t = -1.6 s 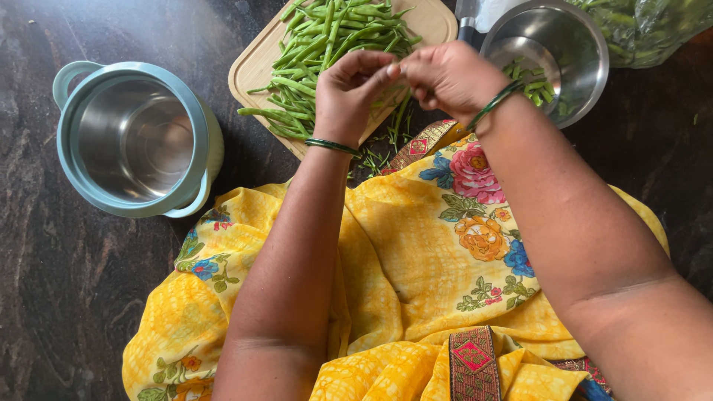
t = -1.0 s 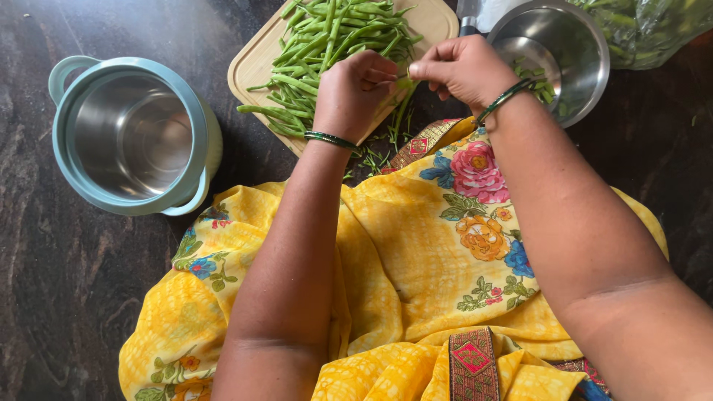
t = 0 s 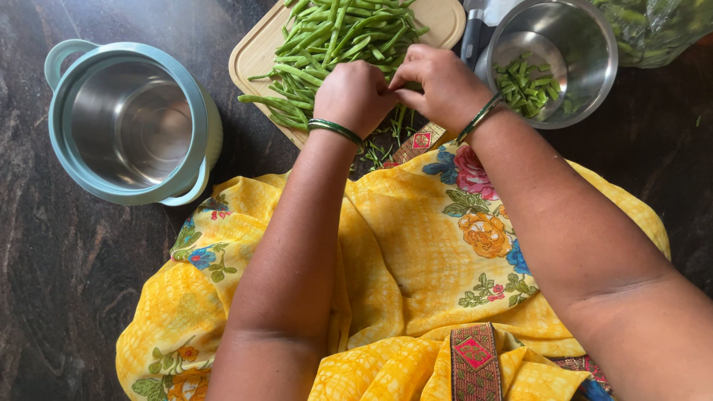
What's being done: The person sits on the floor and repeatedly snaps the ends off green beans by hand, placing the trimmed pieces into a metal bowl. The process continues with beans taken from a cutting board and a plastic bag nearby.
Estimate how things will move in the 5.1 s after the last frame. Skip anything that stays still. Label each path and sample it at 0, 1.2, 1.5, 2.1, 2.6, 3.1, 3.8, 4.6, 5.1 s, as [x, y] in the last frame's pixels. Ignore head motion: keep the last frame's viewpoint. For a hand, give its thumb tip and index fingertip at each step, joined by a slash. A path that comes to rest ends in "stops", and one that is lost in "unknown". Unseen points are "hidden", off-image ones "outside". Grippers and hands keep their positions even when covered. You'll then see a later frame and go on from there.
green bean: hidden hidden [399, 102] [408, 98] [406, 94] [417, 104] [402, 72] [394, 63] [404, 63]
left hand: [392, 96]/[382, 96] [385, 120]/[389, 121] [397, 101]/[392, 91] [379, 94]/[374, 96] [403, 94]/[397, 88] [399, 68]/[395, 67] [406, 78]/[393, 78] [397, 59]/[396, 52] [407, 62]/[401, 52]
right hand: [396, 97]/[395, 85] [452, 59]/[449, 48] [412, 99]/[403, 90] [423, 103]/[418, 85] [415, 97]/[414, 88] [409, 66]/[410, 66] [411, 66]/[412, 61] [409, 60]/[408, 61] [426, 47]/[417, 54]

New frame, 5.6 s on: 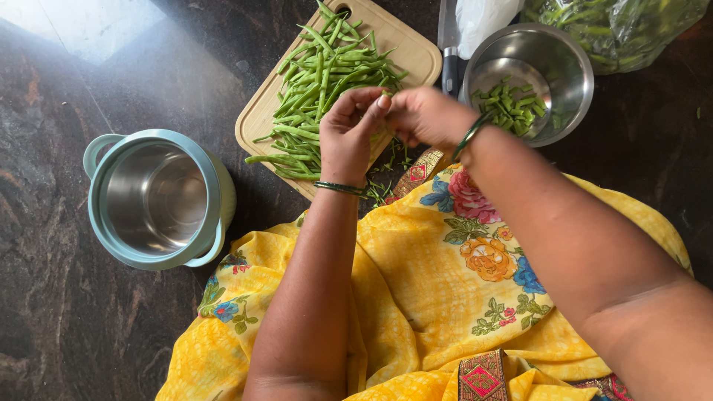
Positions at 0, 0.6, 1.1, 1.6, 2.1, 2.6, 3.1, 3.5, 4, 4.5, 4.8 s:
green bean: [385, 94] [384, 114] [384, 108] [383, 103] [375, 100] [388, 122] [384, 119] [381, 117] [383, 111] [385, 105] [386, 101]
left hand: [383, 101]/[382, 94] [382, 113]/[382, 110] [378, 102]/[371, 97] [383, 110]/[377, 105] [378, 108]/[371, 90] [384, 126]/[381, 124] [379, 111]/[374, 108] [386, 124]/[377, 122] [377, 138]/[365, 139] [374, 124]/[373, 128] [387, 112]/[377, 109]
right hand: [383, 112]/[387, 123] [393, 115]/[390, 106] [405, 75]/[401, 71] [393, 100]/[391, 104] [391, 112]/[387, 108] [394, 123]/[395, 115] [403, 79]/[402, 79] [389, 120]/[391, 113] [383, 139]/[384, 129] [377, 98]/[378, 92] [389, 89]/[389, 89]

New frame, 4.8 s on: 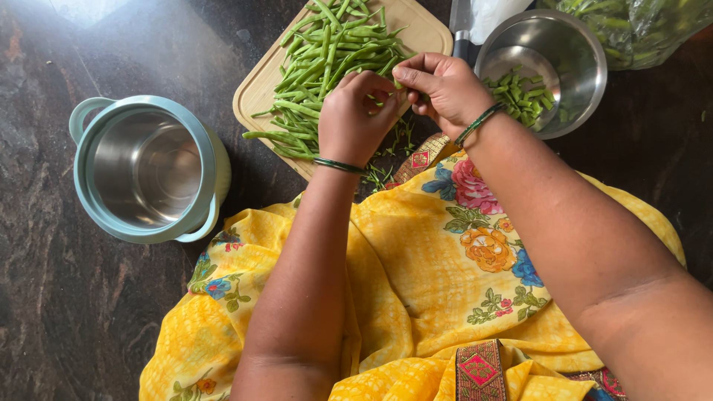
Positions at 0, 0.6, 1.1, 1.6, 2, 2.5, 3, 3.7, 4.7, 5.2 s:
green bean: hidden hidden hidden [379, 106] [409, 113] [406, 110] [404, 70] [400, 74] [398, 81] [392, 105]
left hand: [398, 95]/[389, 92] [372, 78]/[364, 82] [352, 103]/[349, 85] [378, 79]/[372, 72] [380, 87]/[384, 63] [385, 81]/[382, 80] [389, 89]/[387, 85] [389, 87]/[374, 92] [391, 92]/[380, 96] [382, 105]/[385, 102]
right hand: [402, 72]/[401, 73] [397, 79]/[393, 80] [514, 51]/[512, 45] [393, 98]/[391, 81] [400, 86]/[399, 80] [407, 69]/[403, 73] [425, 59]/[417, 53] [432, 65]/[426, 55] [423, 70]/[418, 69] [399, 110]/[397, 104]

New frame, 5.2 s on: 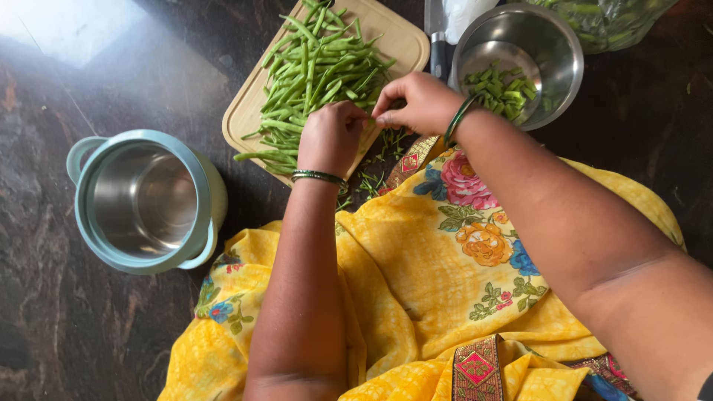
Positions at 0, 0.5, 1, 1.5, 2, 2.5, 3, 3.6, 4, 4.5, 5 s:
green bean: hidden hidden hidden hidden hidden hidden [378, 102] [379, 91] [360, 104] [379, 105] [369, 89]
left hand: [362, 119]/[365, 116] [355, 111]/[348, 111] [362, 129]/[357, 123] [354, 125]/[340, 140] [361, 137]/[360, 134] [342, 119]/[348, 112] [370, 104]/[364, 100] [370, 94]/[369, 93] [374, 96]/[368, 88] [375, 110]/[373, 105] [365, 96]/[362, 95]
right hand: [379, 122]/[377, 116] [396, 66]/[395, 67] [367, 128]/[364, 121] [361, 134]/[361, 124] [453, 61]/[451, 51] [401, 96]/[398, 83] [390, 96]/[390, 94] [386, 86]/[387, 89] [401, 64]/[396, 67] [390, 104]/[387, 101] [379, 87]/[377, 90]

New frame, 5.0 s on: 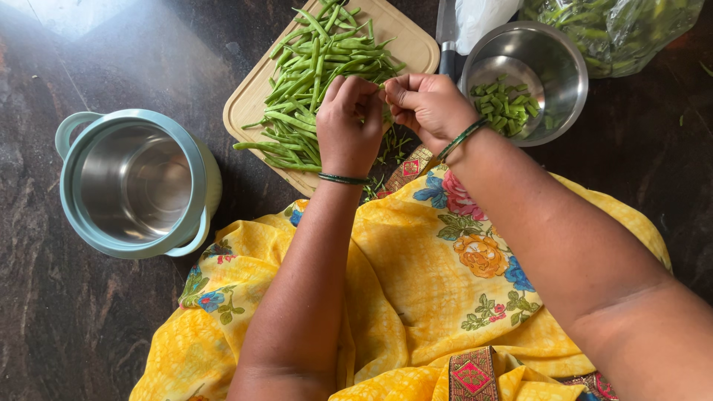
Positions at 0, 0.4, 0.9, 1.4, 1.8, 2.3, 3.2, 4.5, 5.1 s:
green bean: [381, 88] [383, 95] [377, 106] [386, 104] [396, 105] [409, 106] [398, 91] hidden hidden
left hand: [377, 95]/[374, 93] [386, 97]/[378, 92] [384, 92]/[379, 81] [382, 104]/[381, 100] [375, 94]/[374, 94] [393, 112]/[382, 107] [392, 109]/[382, 117] [367, 124]/[369, 116] [392, 104]/[387, 96]
right hand: [391, 86]/[388, 90] [401, 86]/[398, 90] [380, 112]/[381, 109] [395, 103]/[396, 98] [387, 88]/[385, 95] [396, 93]/[394, 87] [404, 69]/[404, 70] [470, 68]/[472, 55] [410, 89]/[407, 77]

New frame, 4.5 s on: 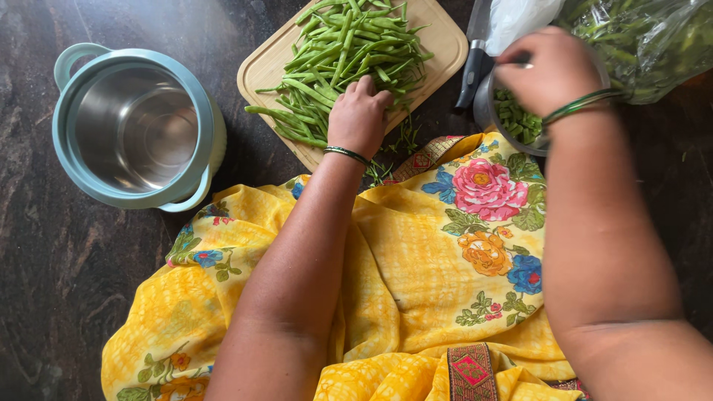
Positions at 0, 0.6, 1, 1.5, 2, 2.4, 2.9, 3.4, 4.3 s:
green bean: hidden [427, 86] [425, 78] [423, 96] [413, 86] [421, 100] [412, 84] [408, 99] [403, 99]
left hand: [386, 112]/[390, 104] [420, 93]/[417, 85] [419, 84]/[413, 82] [430, 103]/[413, 86] [414, 92]/[404, 92] [420, 107]/[410, 95] [407, 95]/[396, 92] [407, 105]/[407, 97] [399, 94]/[396, 98]
right hand: [500, 72]/[503, 59] [440, 82]/[439, 69] [431, 77]/[434, 76] [432, 83]/[427, 83] [427, 87]/[422, 88] [432, 90]/[424, 91] [427, 84]/[427, 81] [414, 101]/[414, 103] [409, 101]/[410, 101]

